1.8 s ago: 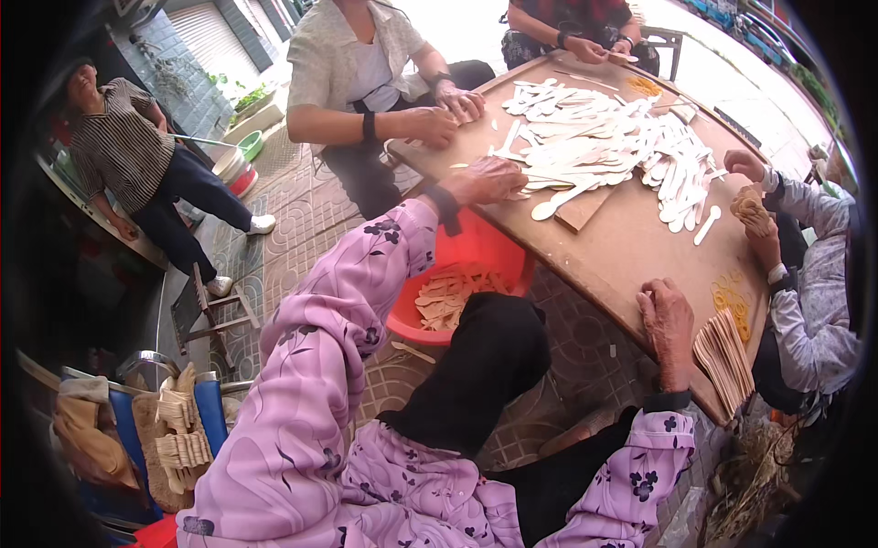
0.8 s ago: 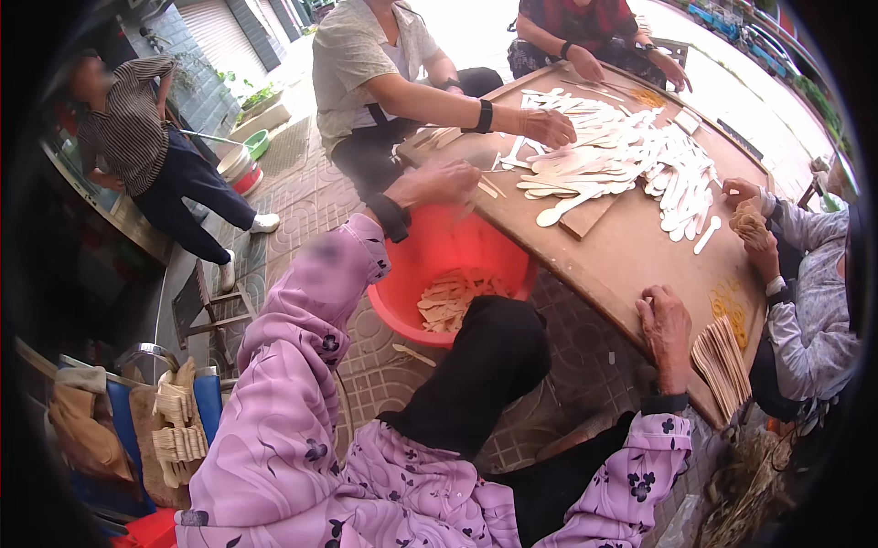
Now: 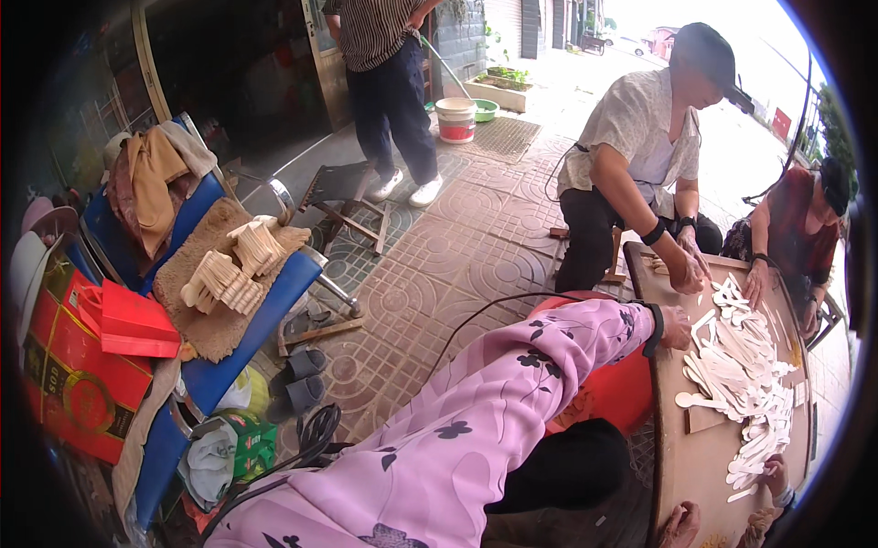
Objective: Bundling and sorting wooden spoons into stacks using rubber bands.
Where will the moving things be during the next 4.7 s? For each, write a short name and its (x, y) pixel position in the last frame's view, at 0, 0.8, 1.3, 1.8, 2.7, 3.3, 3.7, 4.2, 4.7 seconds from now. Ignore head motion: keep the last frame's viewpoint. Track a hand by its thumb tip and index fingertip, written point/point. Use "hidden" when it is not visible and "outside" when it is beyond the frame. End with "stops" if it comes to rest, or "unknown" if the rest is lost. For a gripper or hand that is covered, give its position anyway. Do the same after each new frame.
left hand: (671, 343)/(671, 344) (656, 372)/(661, 359) (650, 353)/(646, 349) (691, 396)/(688, 390) (694, 371)/(693, 368) (689, 378)/(687, 374) (686, 382)/(685, 374) (685, 397)/(687, 385) (686, 404)/(686, 397)
right hand: (681, 506)/(686, 502) (696, 494)/(705, 489) (702, 459)/(694, 464) (703, 472)/(698, 475) (702, 484)/(698, 493) (699, 483)/(695, 491) (699, 483)/(695, 491) (700, 484)/(693, 491) (705, 479)/(692, 477)

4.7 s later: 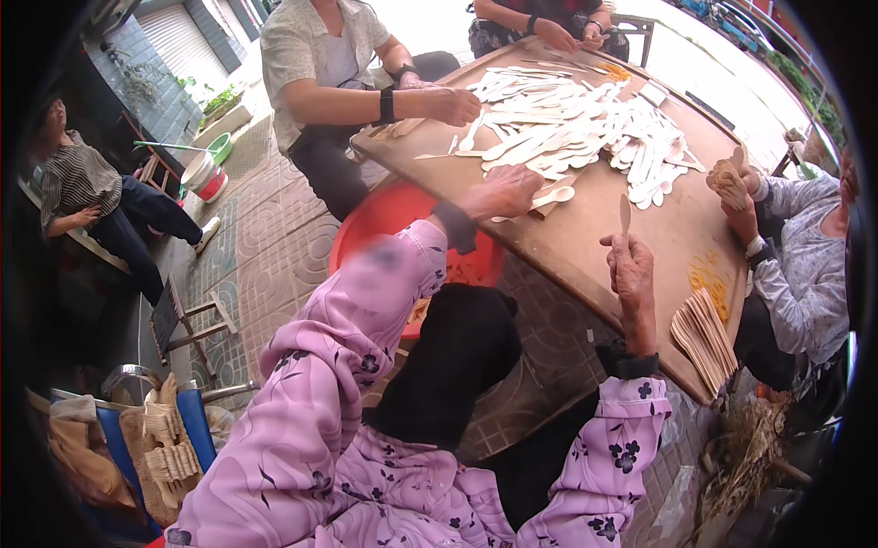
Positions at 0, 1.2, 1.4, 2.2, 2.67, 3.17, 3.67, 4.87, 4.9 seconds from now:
bunch of wooden spoons: (626, 229) (629, 229) (631, 230) (630, 229) (672, 246) (686, 268) (676, 254) (663, 261) (662, 261)
wooden spoon: hidden hidden hidden (547, 153) (648, 227) (650, 228) (652, 222) hidden hidden
wooden spoon: hidden hidden hidden (547, 207) (632, 261) hidden hidden hidden hidden
left hand: (529, 198)/(525, 193) (532, 163)/(524, 162) (532, 175)/(521, 178) (560, 200)/(552, 183) (644, 254)/(627, 249) (650, 251)/(635, 257) (655, 244)/(635, 250) (605, 227)/(602, 217) (595, 218)/(593, 208)
right hand: (617, 235)/(604, 244) (618, 236)/(607, 246) (622, 238)/(610, 249) (619, 234)/(609, 241) (657, 239)/(653, 236) (686, 255)/(671, 257) (701, 245)/(661, 237) (681, 242)/(666, 250) (680, 242)/(665, 251)

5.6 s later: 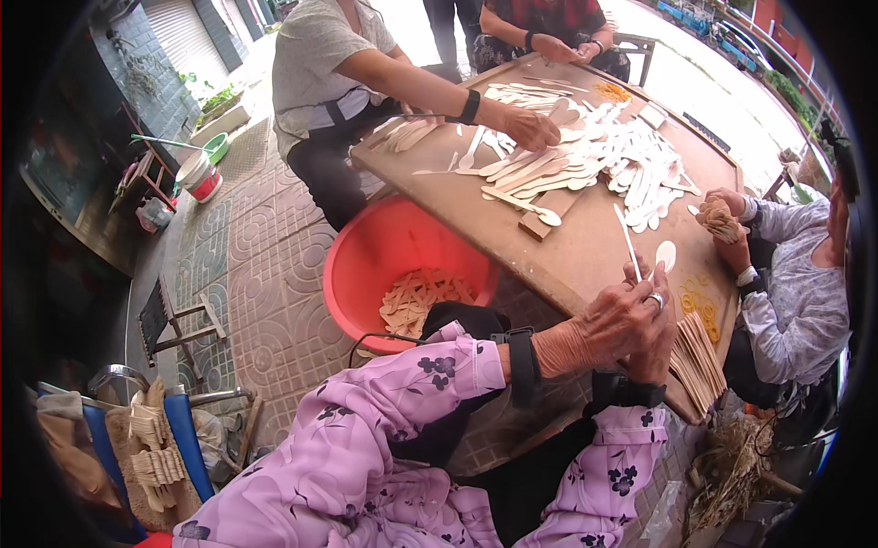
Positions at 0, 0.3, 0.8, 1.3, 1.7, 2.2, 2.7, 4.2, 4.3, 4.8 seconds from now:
bunch of wooden spoons: (657, 278) (655, 291) (647, 293) (646, 295) (651, 294) (669, 293) (648, 289) (669, 282) (670, 281) (678, 285)
wooden spoon: (630, 247) (655, 288) (646, 290) (646, 292) (650, 294) (665, 295) (643, 289) hidden hidden hidden
wooden spoon: hidden hidden hidden hidden hidden (585, 181) (579, 187) (658, 244) (660, 245) (667, 257)
left hand: (648, 327)/(651, 313) (607, 262)/(605, 256) (462, 197)/(463, 190) (532, 189)/(530, 190) (546, 199)/(545, 194) (545, 190)/(551, 186) (559, 195)/(559, 189) (648, 272)/(646, 264) (651, 274)/(649, 266) (655, 283)/(648, 280)
right hand: (662, 270)/(647, 258) (664, 269)/(651, 262) (650, 272)/(638, 265) (649, 274)/(639, 268) (654, 275)/(644, 268) (675, 276)/(666, 268) (649, 271)/(639, 265) (693, 274)/(672, 248) (693, 276)/(673, 248) (688, 276)/(680, 255)

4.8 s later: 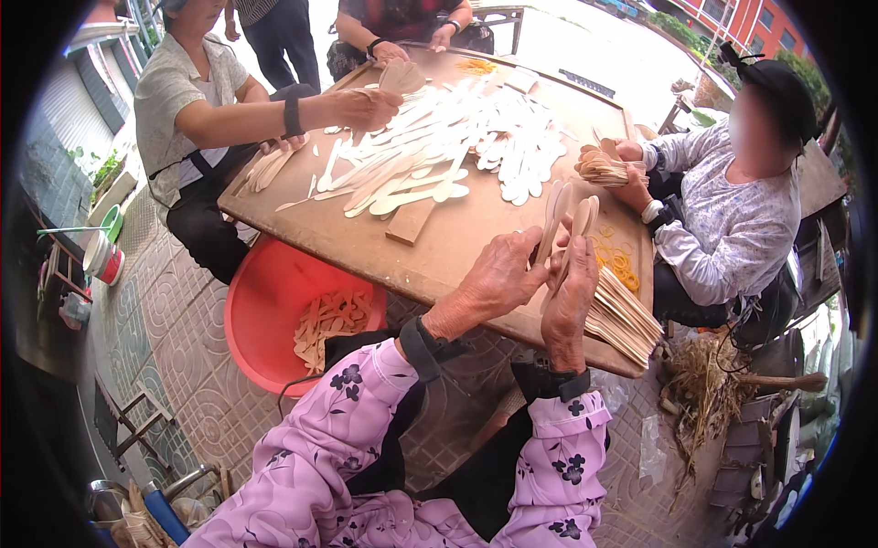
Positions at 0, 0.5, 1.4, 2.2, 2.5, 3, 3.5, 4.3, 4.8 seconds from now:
bunch of wooden spoons: (572, 249) (563, 239) (579, 258) (557, 256) (552, 250) (537, 241) (546, 240) (568, 252) (563, 251)
left hand: (545, 255)/(537, 254) (545, 265)/(540, 248) (552, 282)/(525, 272) (521, 254)/(505, 252) (543, 236)/(534, 223) (540, 234)/(538, 214) (551, 253)/(549, 221) (477, 219)/(472, 214) (402, 210)/(402, 205)
right hand: (580, 238)/(567, 218) (558, 234)/(546, 225) (589, 239)/(571, 250) (556, 237)/(545, 249) (546, 236)/(534, 236) (531, 236)/(515, 229) (539, 243)/(523, 250) (566, 237)/(556, 265) (560, 236)/(552, 264)

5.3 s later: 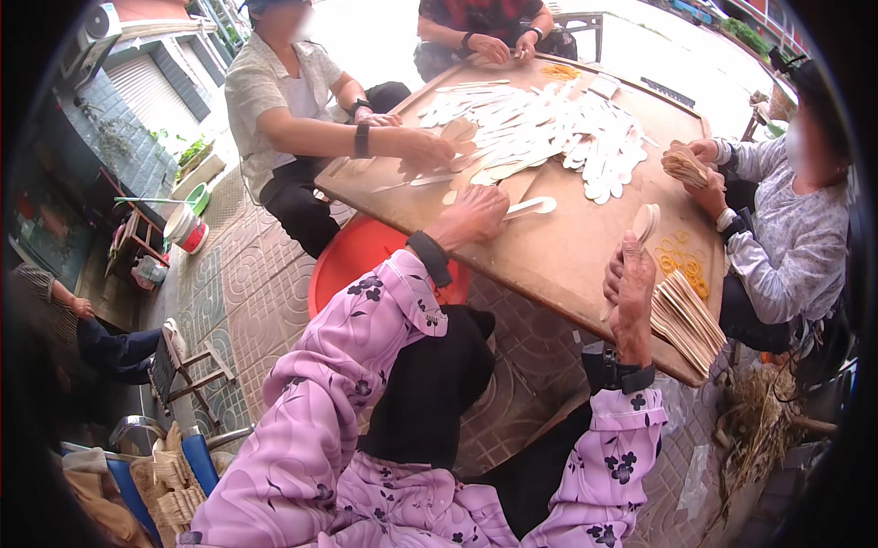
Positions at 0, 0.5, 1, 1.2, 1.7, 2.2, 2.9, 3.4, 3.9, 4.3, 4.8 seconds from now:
bunch of wooden spoons: (632, 251) (628, 253) (628, 248) (632, 244) (660, 250) (618, 252) (648, 262) (649, 262) (645, 261) (647, 259) (646, 254)
wooden spoon: (521, 211) (530, 226) (562, 218) (603, 242) hidden hidden hidden hidden hidden hidden hidden
wooden spoon: (519, 205) (529, 214) (564, 194) (599, 211) (573, 252) hidden hidden hidden hidden hidden hidden
wooden spoon: hidden hidden hidden hidden hidden hidden (597, 194) (577, 196) (554, 198) (577, 225) (578, 233)
left hand: (496, 215)/(491, 206) (517, 221)/(510, 219) (554, 231)/(545, 230) (602, 245)/(592, 247) (572, 259)/(557, 257) (581, 195)/(570, 181) (566, 206)/(568, 201) (539, 200)/(535, 212) (536, 211)/(531, 213) (555, 230)/(551, 226) (554, 243)/(550, 234)
right hand: (631, 232)/(621, 255) (623, 235)/(612, 249) (622, 234)/(612, 247) (621, 229)/(607, 235) (651, 237)/(637, 240) (619, 238)/(602, 250) (649, 238)/(635, 251) (651, 239)/(639, 252) (651, 237)/(637, 250) (650, 236)/(637, 248) (645, 235)/(630, 247)

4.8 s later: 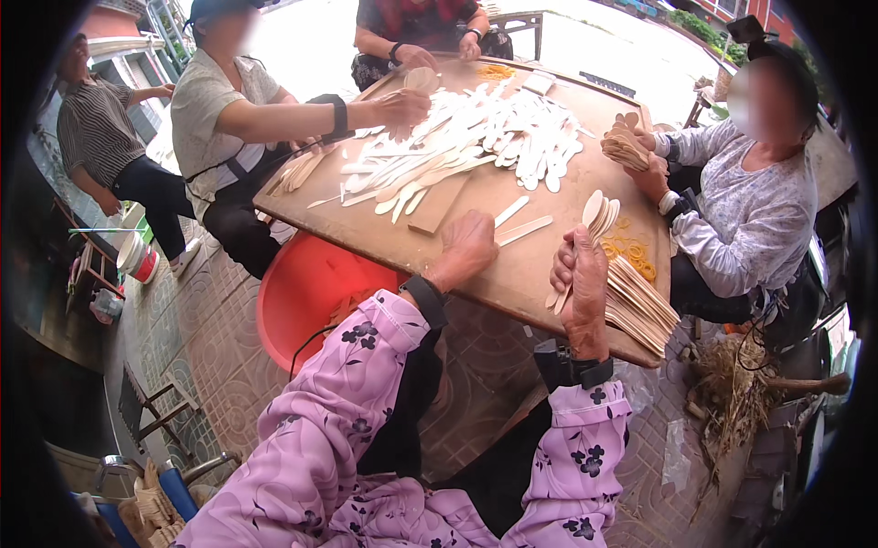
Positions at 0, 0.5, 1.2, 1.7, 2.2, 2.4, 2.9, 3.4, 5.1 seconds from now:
bunch of wooden spoons: (584, 244) (592, 240) (593, 248) (590, 240) (571, 236) (566, 237) (569, 240) (569, 241) (555, 242)
left hand: (492, 242)/(487, 233) (505, 228)/(501, 223) (519, 225)/(509, 230) (582, 224)/(575, 226) (547, 195)/(546, 199) (567, 214)/(552, 201) (571, 224)/(564, 220) (568, 225)/(565, 224) (559, 229)/(561, 227)
right hand: (582, 226)/(568, 239) (589, 225)/(573, 233) (602, 227)/(581, 232) (590, 229)/(575, 231) (575, 224)/(549, 224) (573, 226)/(546, 228) (573, 225)/(550, 230) (577, 228)/(551, 227) (565, 230)/(545, 226)

